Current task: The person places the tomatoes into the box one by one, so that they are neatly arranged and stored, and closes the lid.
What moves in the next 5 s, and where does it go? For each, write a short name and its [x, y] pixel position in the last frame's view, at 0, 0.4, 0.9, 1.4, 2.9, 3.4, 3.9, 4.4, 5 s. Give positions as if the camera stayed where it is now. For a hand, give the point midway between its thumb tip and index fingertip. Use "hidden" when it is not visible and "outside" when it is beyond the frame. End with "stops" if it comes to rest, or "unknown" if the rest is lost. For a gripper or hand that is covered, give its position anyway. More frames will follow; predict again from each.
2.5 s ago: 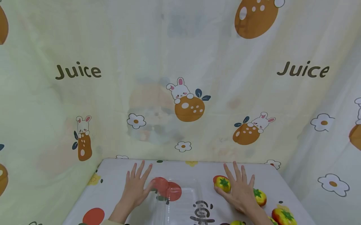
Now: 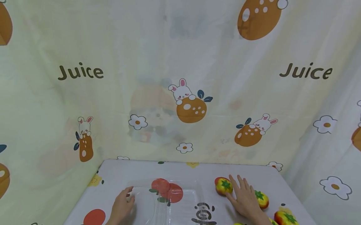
red and yellow tomato: [224, 187] [224, 187] [224, 187] [224, 187] [203, 173] [179, 193] [177, 192] [177, 191] [180, 191]
left hand: [141, 189] [134, 188] [133, 191] [134, 193] stops
right hand: [231, 182] [231, 183] [231, 180] [233, 180] [210, 168] [185, 186] [183, 186] [185, 184] [188, 186]

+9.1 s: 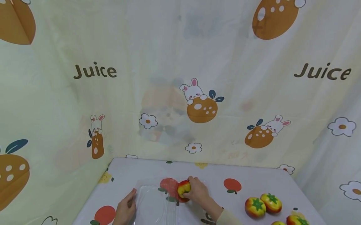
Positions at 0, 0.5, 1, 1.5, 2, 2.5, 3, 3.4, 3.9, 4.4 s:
right hand: [191, 187] [191, 187] [192, 187] [192, 188] [191, 188] [192, 188] [202, 180] [229, 194] [234, 206] [243, 214]

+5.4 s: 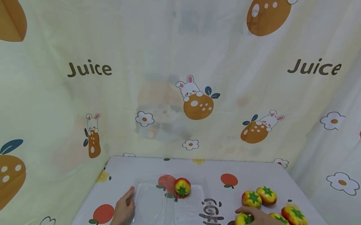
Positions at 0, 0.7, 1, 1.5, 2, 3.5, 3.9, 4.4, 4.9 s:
red and yellow tomato: [244, 221] [228, 195] [220, 186] [199, 191] [186, 200] [187, 201] [183, 199] stops
right hand: [240, 214] [229, 184] [223, 176] [207, 183] [191, 193] [192, 193] [190, 195] stops

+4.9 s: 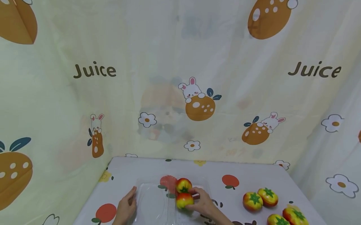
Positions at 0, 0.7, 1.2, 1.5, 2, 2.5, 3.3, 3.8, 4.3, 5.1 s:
red and yellow tomato: [253, 201] [253, 201] [253, 201] [253, 201] [253, 201] [253, 201] [252, 201] [249, 201] [246, 203] [197, 208]
right hand: [192, 196] [192, 194] [192, 192] [191, 192] [191, 196] [196, 193] [255, 190] [252, 191] [246, 194] [203, 199]

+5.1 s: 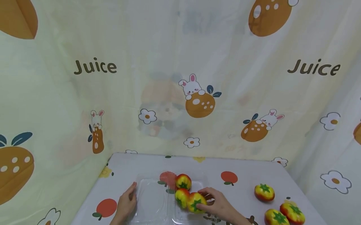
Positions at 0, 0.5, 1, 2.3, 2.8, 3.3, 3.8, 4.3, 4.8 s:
red and yellow tomato: [196, 203] [187, 209] stops
red and yellow tomato: [265, 193] [265, 193] [265, 193] [265, 193] [251, 188] [237, 184] [222, 179] [200, 184] [198, 188]
right hand: [202, 194] [192, 202] [191, 204] unknown

